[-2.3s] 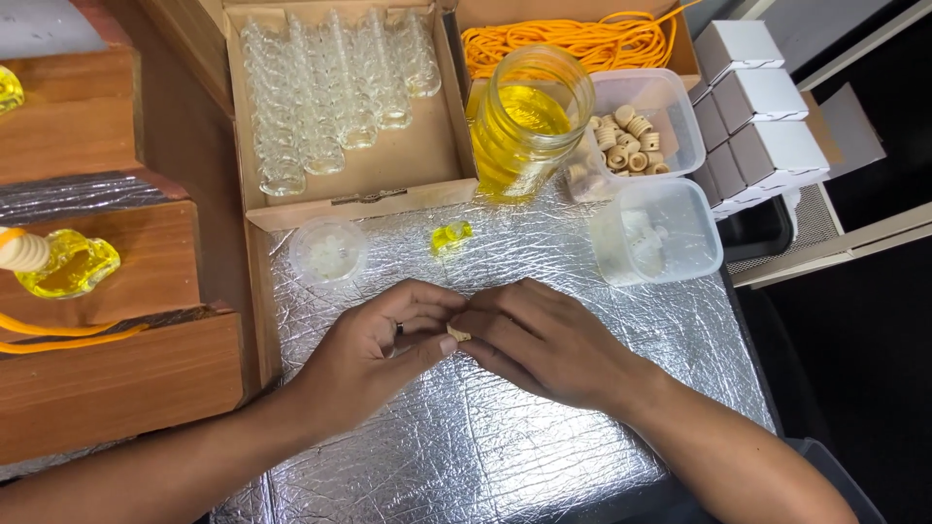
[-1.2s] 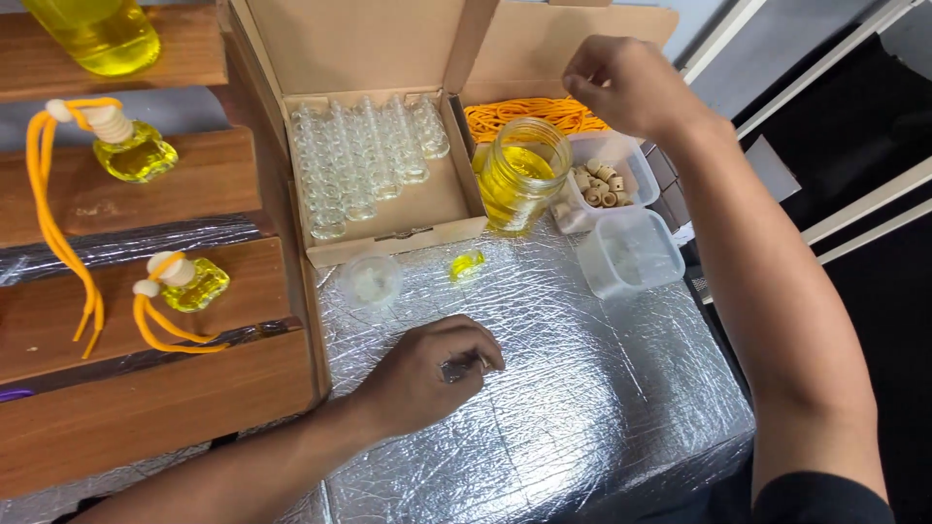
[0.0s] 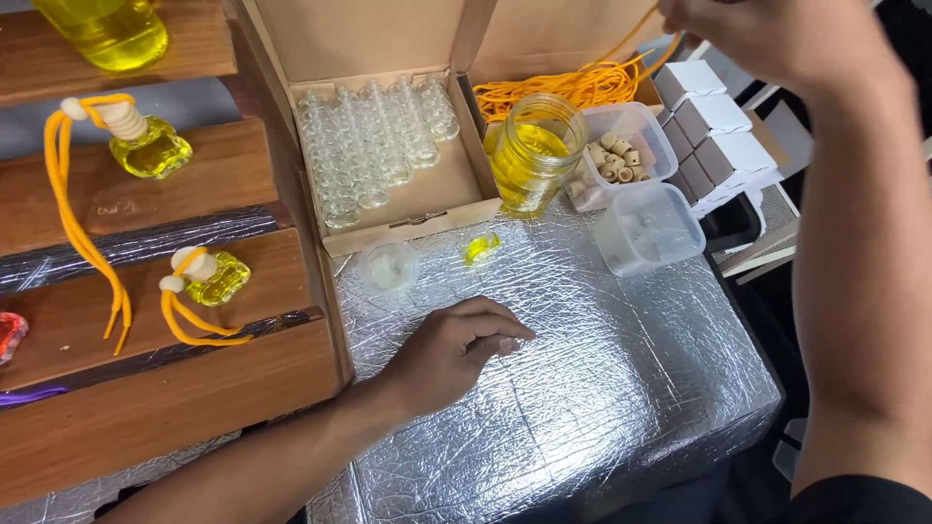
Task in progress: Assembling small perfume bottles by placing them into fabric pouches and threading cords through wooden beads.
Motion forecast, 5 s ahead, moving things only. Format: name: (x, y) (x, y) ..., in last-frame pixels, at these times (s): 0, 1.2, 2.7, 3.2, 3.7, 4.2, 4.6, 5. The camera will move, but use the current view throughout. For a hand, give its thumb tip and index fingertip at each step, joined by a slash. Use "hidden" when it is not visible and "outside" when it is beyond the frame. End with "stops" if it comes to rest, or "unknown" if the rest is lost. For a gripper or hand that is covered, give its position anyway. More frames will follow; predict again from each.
orange cord: (619, 47) (514, 282) (530, 252) (535, 259) (537, 262) (526, 261) stops
left hand: (503, 341)/(531, 337) (490, 320)/(506, 317) (491, 311)/(503, 289) (492, 316)/(503, 291) (494, 329)/(505, 306) (493, 326)/(507, 332) (490, 335)/(506, 339) (483, 335)/(505, 339)
right hand: (672, 12)/(678, 24) (557, 292)/(542, 292) (512, 309)/(504, 300) (517, 317)/(501, 303) (515, 317)/(501, 308) (514, 318)/(493, 300) (511, 324)/(498, 306) (513, 330)/(502, 313)

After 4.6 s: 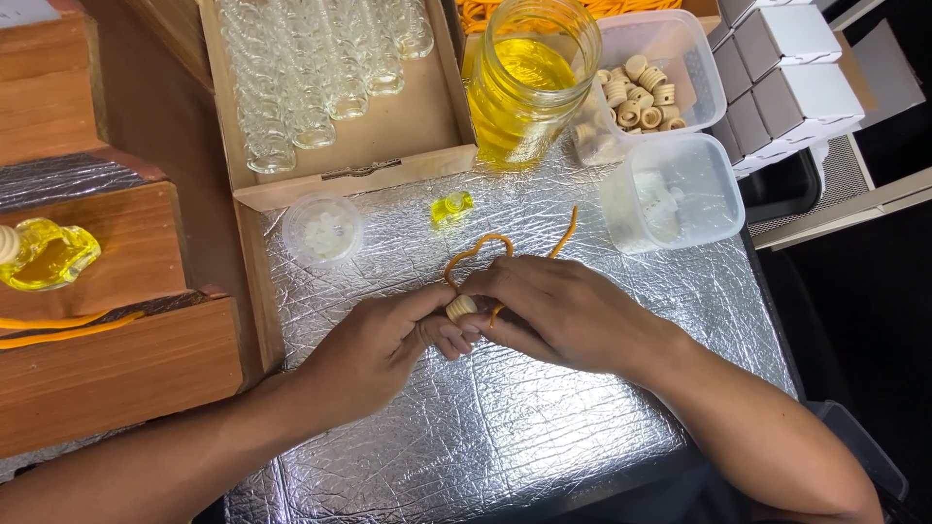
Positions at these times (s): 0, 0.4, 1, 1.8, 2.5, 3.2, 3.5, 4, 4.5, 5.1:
ribbed wooden bottle cap: (460, 307) (462, 310) (462, 311) (460, 282) (470, 304) (435, 283) (434, 278) (437, 283) (475, 346) (471, 344)
orange cord: (492, 237) (490, 239) (486, 240) (481, 226) (479, 231) (484, 294) stops
small round wooden bead: hidden hidden hidden (473, 388) (473, 388) (473, 388) (473, 388) hidden hidden (497, 201)
left hand: (444, 323)/(466, 327) (435, 322)/(465, 327) (438, 324)/(467, 325) (460, 348)/(455, 259) (462, 341)/(455, 300) (423, 286)/(443, 267) (434, 294)/(445, 264) (438, 298)/(450, 272) (476, 366)/(490, 339) (471, 366)/(485, 338)
right hand: (464, 318)/(451, 293) (466, 325)/(456, 302) (464, 327)/(456, 300) (472, 305)/(465, 276) (472, 329)/(473, 306) (483, 406)/(464, 356) (475, 401)/(454, 369) (477, 399)/(478, 379) (506, 317)/(508, 297) (494, 209)/(503, 196)

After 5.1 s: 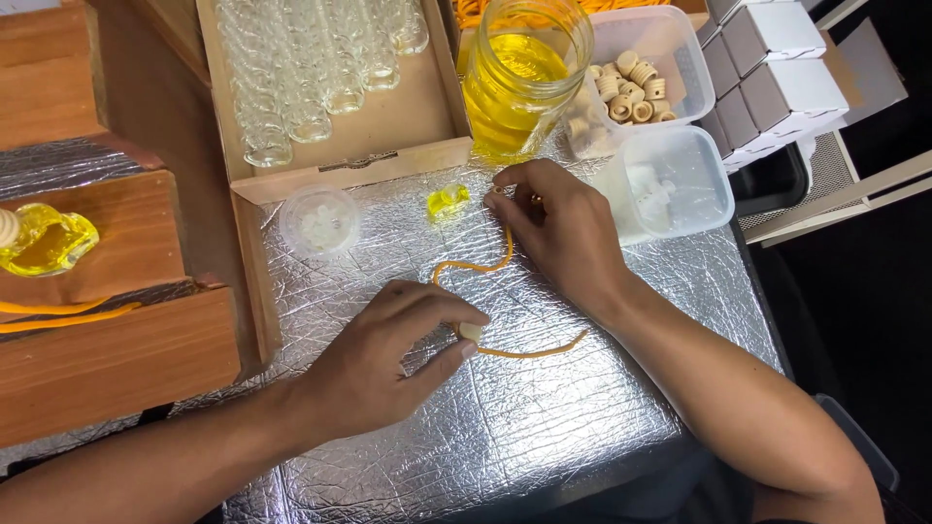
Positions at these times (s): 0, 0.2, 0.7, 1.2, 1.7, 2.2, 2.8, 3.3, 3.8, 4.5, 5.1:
ribbed wooden bottle cap: (469, 332) (470, 326) (423, 265) (426, 263) (429, 268) (428, 266) (424, 262) (435, 273) (446, 283) (453, 306) (448, 296)
orange cord: (449, 266) (449, 266) (449, 266) (433, 347) (433, 344) (429, 331) (428, 326) (434, 327) (444, 327) (422, 322) (417, 327)
small round wooden bead: (494, 191) (490, 195) (470, 212) stops
left hand: (469, 353)/(483, 326) (470, 346)/(483, 325) (418, 275)/(432, 249) (418, 273)/(429, 250) (427, 283)/(438, 256) (416, 271)/(432, 256) (418, 269)/(432, 250) (431, 281)/(443, 266) (448, 303)/(449, 276) (463, 331)/(456, 298) (459, 321)/(455, 289)
right hand: (490, 201)/(500, 188) (489, 201)/(502, 181) (513, 252)/(494, 222) (489, 321)/(490, 315) (488, 303)/(475, 280) (479, 294)/(476, 269) (470, 289)/(477, 287) (468, 289)/(475, 286) (463, 288)/(471, 287) (464, 302)/(451, 295) (466, 309)/(457, 303)

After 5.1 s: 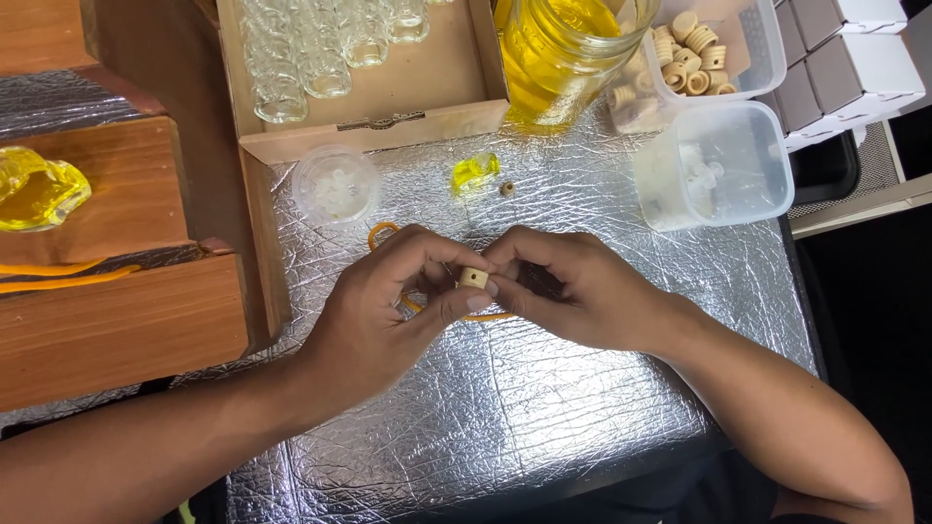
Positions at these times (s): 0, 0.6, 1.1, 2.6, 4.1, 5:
ribbed wooden bottle cap: (473, 278) (479, 291) (479, 289) (472, 257) (478, 289) (491, 297)
orange cord: (437, 310) (438, 308) (437, 310) (462, 320) (461, 319) (469, 320)
left hand: (484, 306)/(482, 270) (489, 321)/(485, 283) (487, 317)/(484, 281) (459, 272)/(464, 252) (458, 282)/(457, 285) (456, 299)/(454, 298)
right hand: (491, 293)/(481, 285) (490, 286)/(477, 280) (492, 288)/(488, 277) (497, 275)/(486, 256) (478, 316)/(475, 284) (487, 305)/(489, 294)

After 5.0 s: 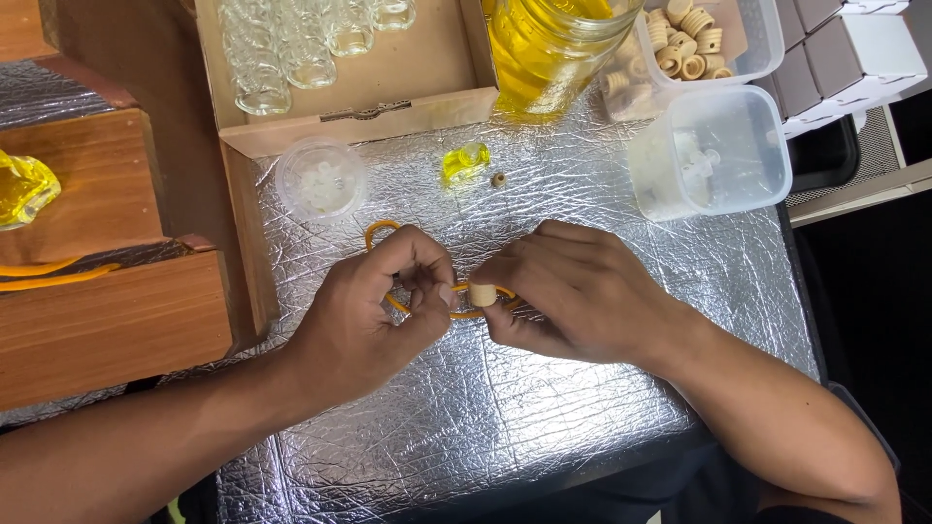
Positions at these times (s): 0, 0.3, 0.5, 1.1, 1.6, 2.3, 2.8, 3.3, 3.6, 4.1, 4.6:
ribbed wooden bottle cap: (482, 293) (491, 275) (489, 278) (486, 283) (485, 290) (484, 286) (482, 281) (487, 273) (490, 267) (493, 263) (493, 258)
left hand: (447, 295)/(445, 294) (411, 292)/(430, 286) (392, 334)/(416, 344) (432, 276)/(453, 317) (415, 281)/(432, 338) (464, 291)/(464, 283) (459, 290)/(462, 276) (456, 285)/(467, 268) (453, 287)/(468, 265) (453, 281)/(472, 258) (450, 281)/(473, 255)
right hand: (478, 300)/(480, 289) (486, 283)/(496, 278) (485, 286)/(492, 282) (482, 291)/(487, 284) (481, 298)/(483, 289) (482, 291)/(487, 283) (485, 288)/(485, 277) (488, 276)/(491, 266) (492, 274)/(492, 257) (492, 269)/(495, 257) (497, 266)/(494, 246)

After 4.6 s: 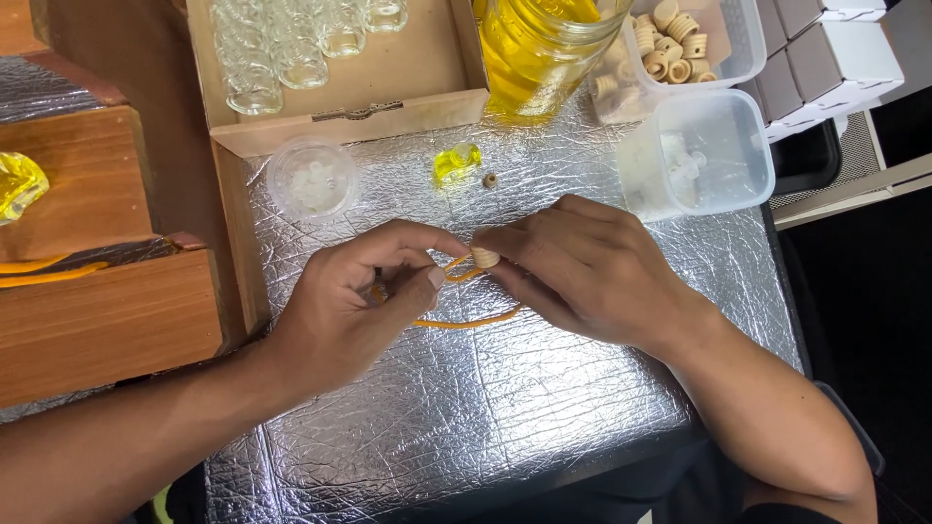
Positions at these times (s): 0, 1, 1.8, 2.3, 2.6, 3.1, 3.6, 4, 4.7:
orange cord: (456, 325) (466, 336) (469, 336) (467, 336) (468, 336) (469, 336) (469, 336) stops
left hand: (442, 281)/(466, 255) (432, 290)/(470, 250) (455, 287)/(470, 262) (456, 294)/(464, 270) (452, 289)/(468, 267) (448, 285)/(466, 264) (440, 287)/(462, 268) (436, 307)/(475, 255) (456, 295)/(465, 272)
right hand: (490, 265)/(486, 246) (496, 260)/(495, 242) (486, 271)/(488, 258) (482, 278)/(484, 265) (483, 272)/(487, 262) (484, 270)/(485, 257) (482, 274)/(487, 264) (491, 261)/(497, 249) (484, 277)/(486, 268)

